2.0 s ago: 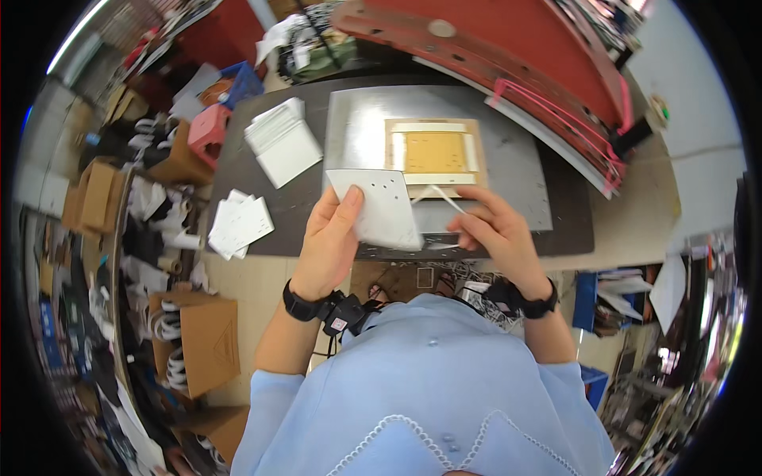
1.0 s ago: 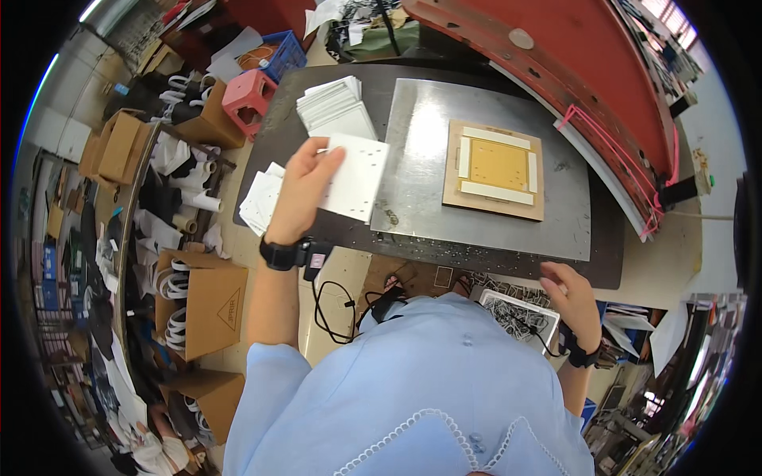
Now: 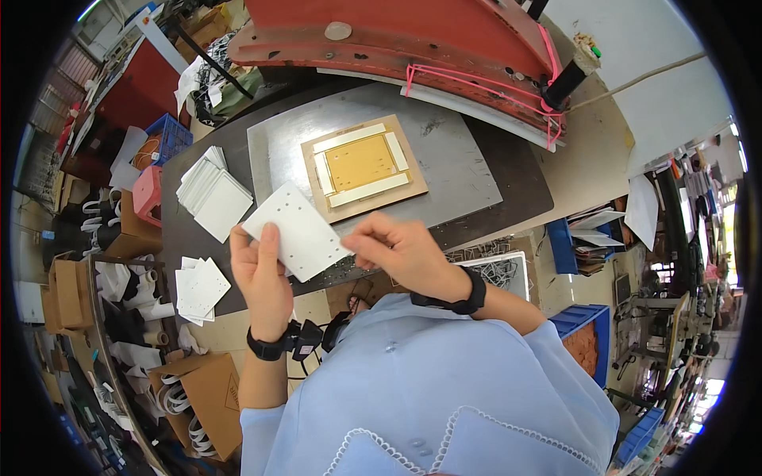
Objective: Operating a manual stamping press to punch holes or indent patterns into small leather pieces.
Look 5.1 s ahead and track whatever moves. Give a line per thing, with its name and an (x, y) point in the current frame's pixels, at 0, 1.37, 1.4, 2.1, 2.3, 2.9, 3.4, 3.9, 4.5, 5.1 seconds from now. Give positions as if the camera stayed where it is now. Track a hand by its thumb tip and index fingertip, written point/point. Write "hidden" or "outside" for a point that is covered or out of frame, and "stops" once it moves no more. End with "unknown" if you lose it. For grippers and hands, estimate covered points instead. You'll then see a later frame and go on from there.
white punched leather piece: (296, 231) (300, 222) (300, 222) (288, 216) (284, 201) (210, 284) (195, 293) stops
white leather piece: (223, 207) (223, 207) (223, 207) (223, 207) (223, 207) (223, 207) (221, 208) (209, 210) (394, 224) (360, 161)
left hand: (266, 226)/(262, 221) (271, 230)/(267, 219) (271, 230)/(267, 219) (255, 225)/(255, 217) (250, 208)/(254, 198) (210, 272)/(202, 260) (213, 223)/(205, 238) (196, 225)/(198, 239) (355, 237)/(355, 231) (327, 191)/(324, 172)
right hand: (348, 244)/(349, 247) (371, 238)/(364, 230) (371, 238)/(365, 230) (379, 227)/(375, 227) (397, 229)/(394, 238) (462, 212)/(462, 217) (377, 232)/(379, 231) (399, 237)/(401, 238) (423, 223)/(422, 228) (390, 152)/(388, 139)

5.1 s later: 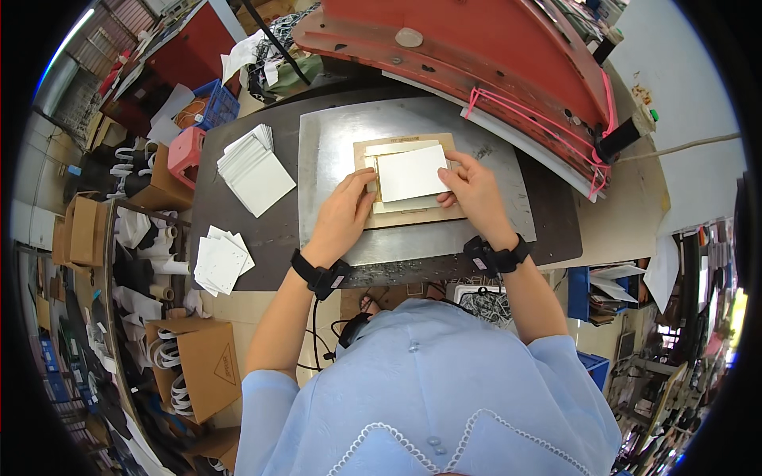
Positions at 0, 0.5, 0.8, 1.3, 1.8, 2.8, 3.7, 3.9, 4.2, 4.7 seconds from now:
red press swing head: (488, 48) (488, 48) (488, 48) (488, 48) (482, 33) (436, 111) (422, 118) (447, 109) (468, 96) (488, 57)
left hand: (373, 196)/(374, 176) (380, 196)/(383, 174) (380, 196)/(382, 171) (350, 191)/(337, 160) (378, 248)/(383, 237) (241, 261)/(304, 224) (222, 273)/(285, 240) (271, 337)/(352, 220) (499, 316)/(493, 204) (388, 211)/(383, 182)
right hand: (442, 171)/(441, 157) (440, 182)/(444, 161) (435, 185)/(436, 167) (580, 146)/(613, 131) (602, 129)/(613, 121) (640, 136)/(613, 119) (616, 157)/(591, 153) (648, 138)/(616, 124) (673, 161)/(660, 135) (607, 170)/(630, 143)

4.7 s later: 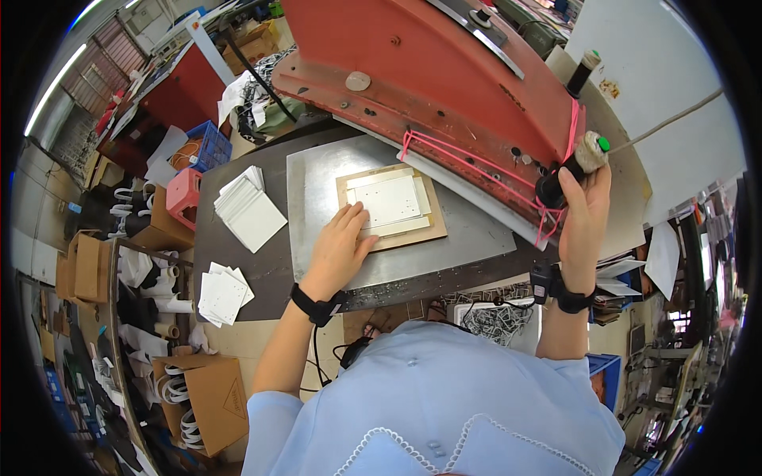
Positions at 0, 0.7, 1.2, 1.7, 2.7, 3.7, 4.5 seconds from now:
white leather piece: (388, 200) (377, 198) (385, 290) (304, 224) (223, 297) stops
wooden die board with yellow center: (389, 206) (389, 206) (389, 206) (389, 206) (387, 206) (384, 301) (379, 223)
thin white leather trim strip: hidden hidden (374, 270) (383, 298) hidden hidden hidden
left hand: (372, 238)/(365, 211) (367, 235)/(346, 201) (358, 296)/(355, 251) (306, 287)/(284, 237) (353, 232)/(339, 216) (348, 345)/(335, 315) (308, 225)/(327, 215)
right hand: (566, 169)/(589, 138) (401, 205)/(410, 201) (409, 257)/(397, 252) (432, 303)/(422, 298) (434, 209)/(442, 199) (442, 324)/(444, 292) (458, 199)/(435, 199)

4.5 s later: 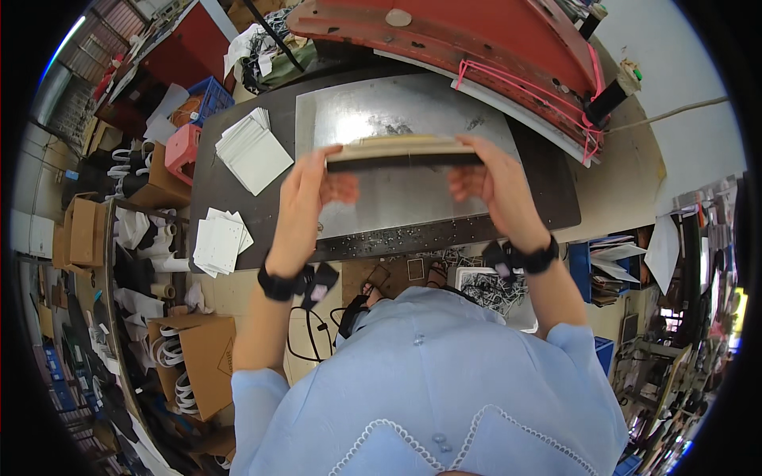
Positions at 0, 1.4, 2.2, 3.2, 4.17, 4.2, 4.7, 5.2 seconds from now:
wooden die board with yellow center: (401, 152) (401, 154) (406, 151) (400, 151) (402, 151) (403, 150) (398, 155) (421, 167)
left hand: (321, 156)/(340, 149) (332, 151)/(339, 161) (338, 144)/(343, 156) (341, 144)/(344, 155) (348, 147)/(350, 165) (347, 147)/(350, 165) (356, 150)/(355, 155) (372, 182)/(367, 179)
right hand: (482, 140)/(456, 142) (483, 125)/(456, 143) (444, 160)/(468, 126) (416, 172)/(472, 126) (435, 154)/(475, 118) (441, 150)/(474, 116) (446, 148)/(469, 120) (521, 142)/(486, 151)

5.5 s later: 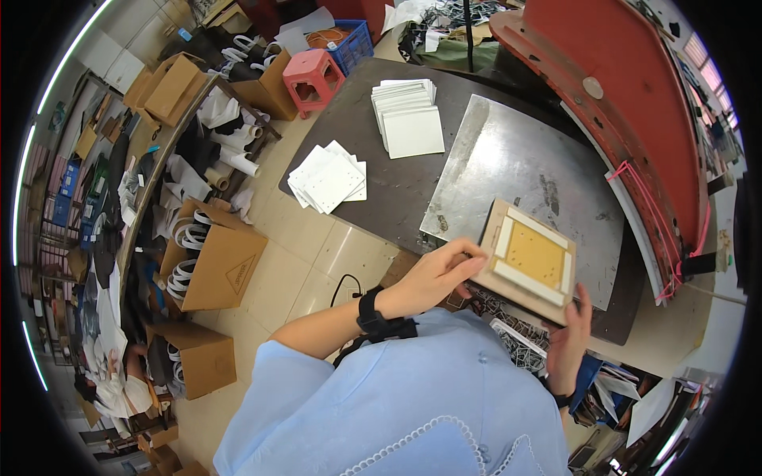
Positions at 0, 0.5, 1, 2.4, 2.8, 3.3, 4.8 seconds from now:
wooden die board with yellow center: (531, 257) (498, 274) (488, 277) (539, 227) (547, 251) (565, 210) (570, 176)
left hand: (480, 265)/(481, 258) (442, 286)/(445, 285) (431, 290)/(433, 292) (487, 221)/(486, 241) (486, 210)/(484, 246) (523, 158)/(529, 161) (554, 141)/(536, 137)
right hand: (574, 304)/(577, 283) (533, 317)/(517, 318) (524, 325)/(510, 326) (582, 269)/(557, 273) (596, 298)/(566, 301) (611, 242)/(595, 252) (561, 204)/(610, 195)

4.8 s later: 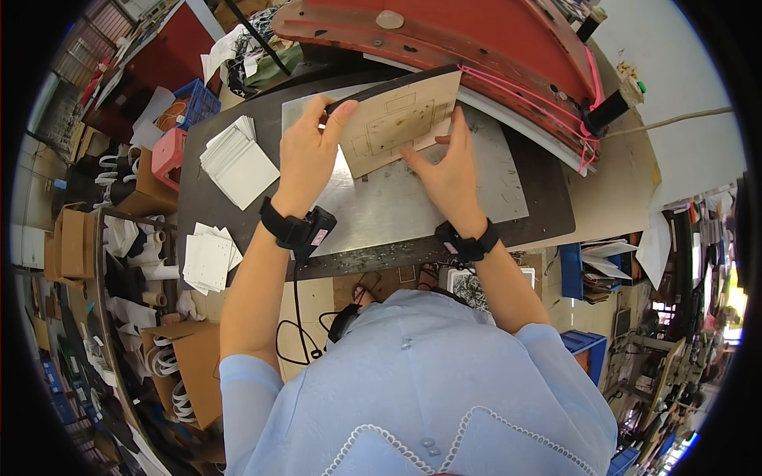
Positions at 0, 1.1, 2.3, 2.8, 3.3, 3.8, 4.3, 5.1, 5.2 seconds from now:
wooden die board with yellow center: (396, 121) (393, 119) (425, 242) (413, 250) (410, 242) (402, 247) (395, 140) (396, 180) (398, 179)
left hand: (349, 105)/(339, 110) (352, 111)/(337, 120) (360, 278)/(346, 241) (360, 302)/(355, 280) (357, 281)/(361, 283) (355, 292)/(355, 295) (321, 184)/(330, 192) (365, 243)/(344, 195) (366, 240)/(348, 192)
right hand: (407, 152)/(457, 109) (415, 142)/(429, 119) (484, 246)/(485, 215) (499, 260)/(472, 249) (469, 268)/(453, 264) (462, 270)/(448, 270) (482, 163)/(457, 156) (457, 215)/(463, 186) (453, 221)/(461, 184)

